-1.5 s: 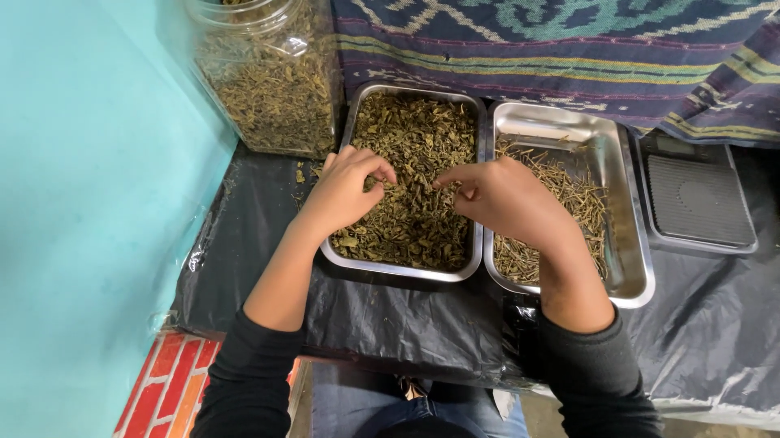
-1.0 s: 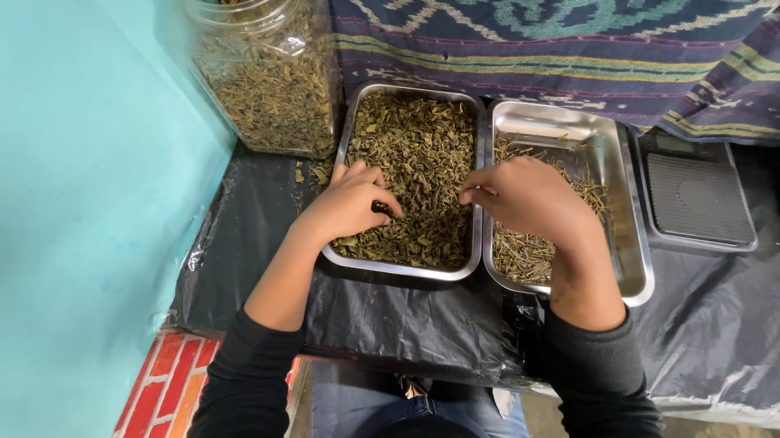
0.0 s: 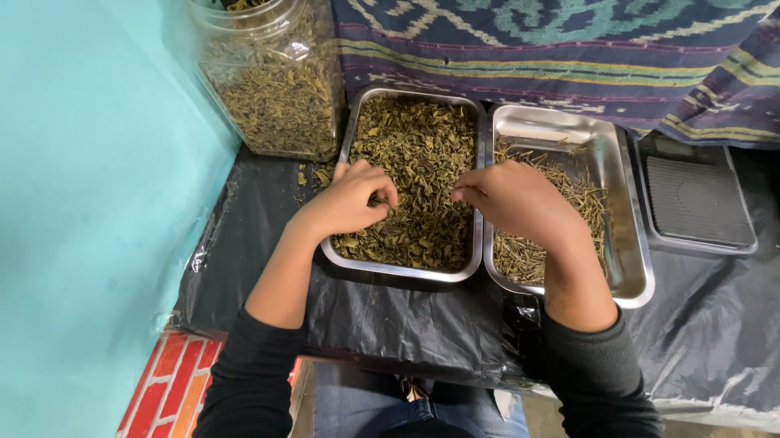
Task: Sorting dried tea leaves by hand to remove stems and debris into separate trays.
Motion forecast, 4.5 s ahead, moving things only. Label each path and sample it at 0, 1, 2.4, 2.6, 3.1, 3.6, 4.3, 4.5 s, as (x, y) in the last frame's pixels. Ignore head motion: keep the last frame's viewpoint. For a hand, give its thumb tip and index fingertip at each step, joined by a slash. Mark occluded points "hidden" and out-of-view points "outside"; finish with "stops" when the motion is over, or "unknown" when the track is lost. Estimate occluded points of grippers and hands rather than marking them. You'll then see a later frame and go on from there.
thin pale tea stem: hidden hidden (450, 184) (448, 186) (453, 188) (468, 194) hidden hidden
left hand: (385, 208)/(389, 212) (396, 207)/(385, 209) (408, 192)/(401, 192) (416, 188)/(411, 188) (414, 202)/(406, 193) (431, 202)/(431, 197) (406, 223)/(422, 212) (394, 199)/(413, 192)
right hand: (461, 195)/(452, 194) (454, 194)/(445, 190) (468, 190)/(453, 184) (468, 190)/(455, 192) (464, 191)/(463, 195) (483, 197)/(476, 196) (532, 180)/(530, 140) (528, 178)/(519, 162)

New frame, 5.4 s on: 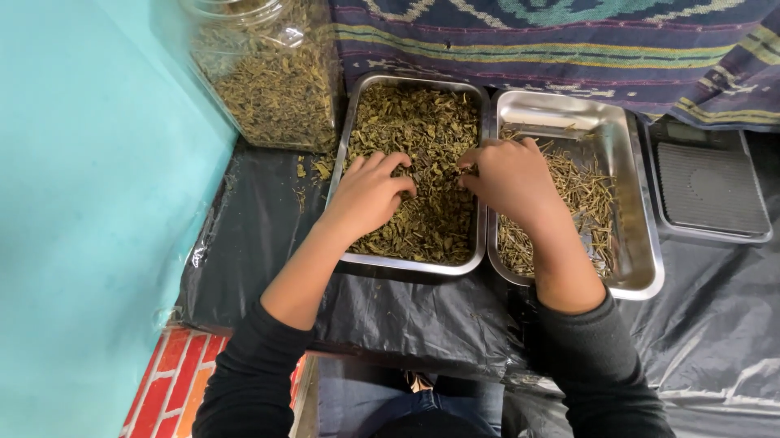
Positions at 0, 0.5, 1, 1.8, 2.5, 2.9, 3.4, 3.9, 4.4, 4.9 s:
left hand: (397, 196)/(410, 195) (411, 206)/(406, 206) (427, 192)/(421, 190) (412, 213)/(409, 199) (422, 202)/(417, 198) (415, 191)/(410, 188) (400, 199)/(397, 200) (395, 205)/(402, 205) (409, 193)/(420, 179) (405, 182)/(415, 178)
right hand: (465, 181)/(464, 170) (467, 175)/(464, 162) (436, 189)/(439, 185) (558, 136)/(555, 137) (504, 163)/(498, 160) (438, 202)/(434, 194) (451, 195)/(454, 196) (579, 154)/(595, 153) (564, 154)/(577, 139) (563, 158)/(574, 138)

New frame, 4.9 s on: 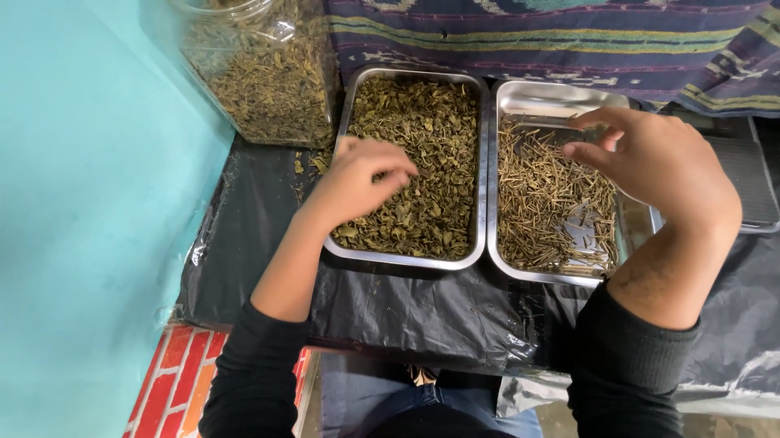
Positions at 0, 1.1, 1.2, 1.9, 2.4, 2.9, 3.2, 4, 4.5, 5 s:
left hand: (404, 177)/(413, 173) (388, 184)/(408, 169) (398, 201)/(412, 178) (422, 203)/(419, 197) (449, 192)/(439, 176) (408, 194)/(410, 185) (408, 191)/(405, 186) (445, 194)/(438, 190) (440, 188)/(447, 194) (398, 201)/(406, 175)
right hand: (564, 150)/(575, 129) (563, 155)/(574, 133) (562, 157)/(572, 133) (556, 160)/(562, 133) (459, 192)/(462, 191) (555, 160)/(558, 151) (542, 163)/(547, 153) (444, 200)/(443, 186) (449, 194)/(451, 184) (585, 138)/(578, 122)

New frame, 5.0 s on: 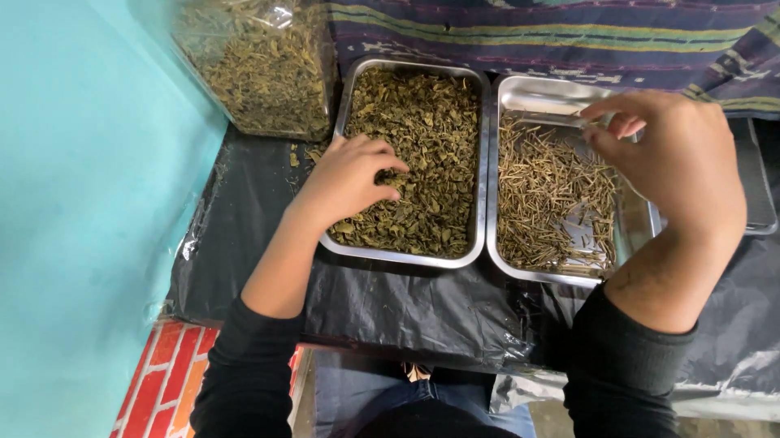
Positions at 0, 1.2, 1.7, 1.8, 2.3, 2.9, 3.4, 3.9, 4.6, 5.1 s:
pinch of dried tea leaves: (388, 179) (382, 139) hidden hidden hidden hidden hidden hidden hidden hidden
left hand: (397, 196)/(406, 170) (387, 146)/(393, 131) unknown
right hand: (591, 136)/(584, 119) (579, 136)/(581, 120) (570, 136)/(570, 118) (568, 136)/(569, 117) (566, 139)/(566, 124) (569, 145)/(565, 121) (568, 142)/(566, 123) (563, 144)/(561, 125) (499, 176)/(479, 151) (513, 185)/(508, 179)

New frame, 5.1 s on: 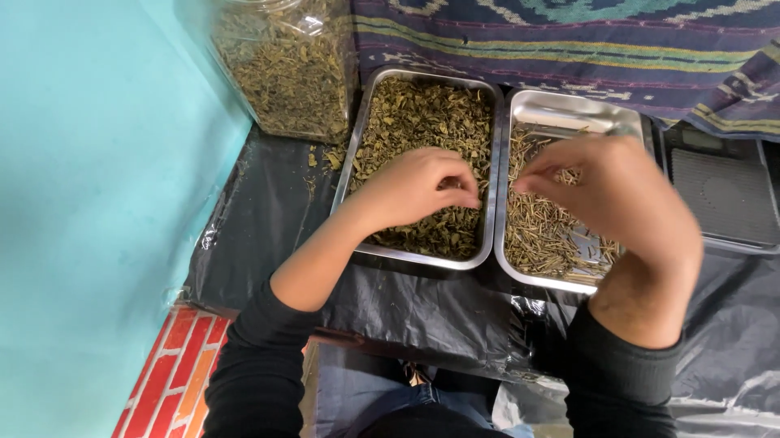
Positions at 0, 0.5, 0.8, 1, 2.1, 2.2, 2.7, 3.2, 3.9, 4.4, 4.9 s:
pinch of dried tea leaves: hidden hidden hidden hidden (411, 175) (408, 174) (402, 151) outside hidden hidden hidden
left hand: (474, 206)/(474, 201) (428, 201)/(434, 203) (456, 189)/(451, 184) (468, 194)/(461, 183) (408, 186)/(423, 175) (409, 179)/(422, 173) (410, 161)/(417, 151) (338, 21)/(339, 4) (337, 12)/(358, 8) (354, 163)/(376, 159) (369, 174)/(403, 152)
right hand: (522, 189)/(518, 184) (573, 180)/(564, 153) (496, 192)/(492, 171) (477, 191)/(480, 191) (614, 168)/(623, 137) (614, 168)/(623, 137) (608, 169)/(616, 138) (609, 176)/(612, 136) (614, 170)/(618, 130) (592, 175)/(596, 134) (585, 176)/(593, 135)

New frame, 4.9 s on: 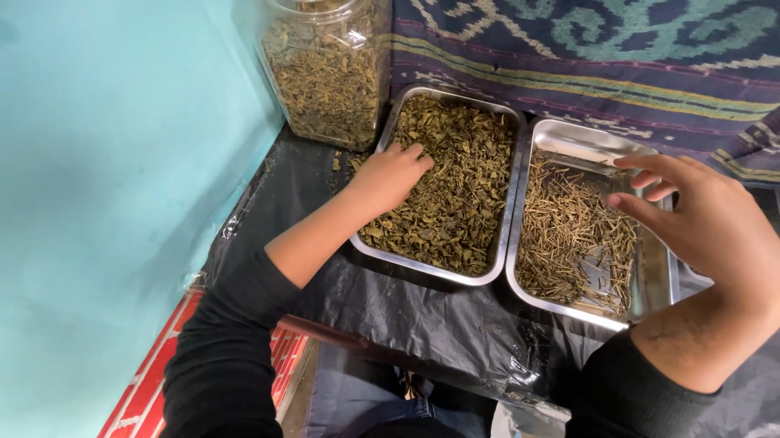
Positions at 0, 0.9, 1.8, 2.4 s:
clump of dried tea leaves: hidden (416, 167) (437, 154) (468, 173)
left hand: (393, 182)/(427, 164) (419, 179)/(431, 171) (444, 161)/(458, 152) (477, 177)/(489, 168)
right hand: (607, 203)/(617, 165) (601, 209)/(605, 164) (592, 203)/(594, 167) (485, 180)/(486, 173)

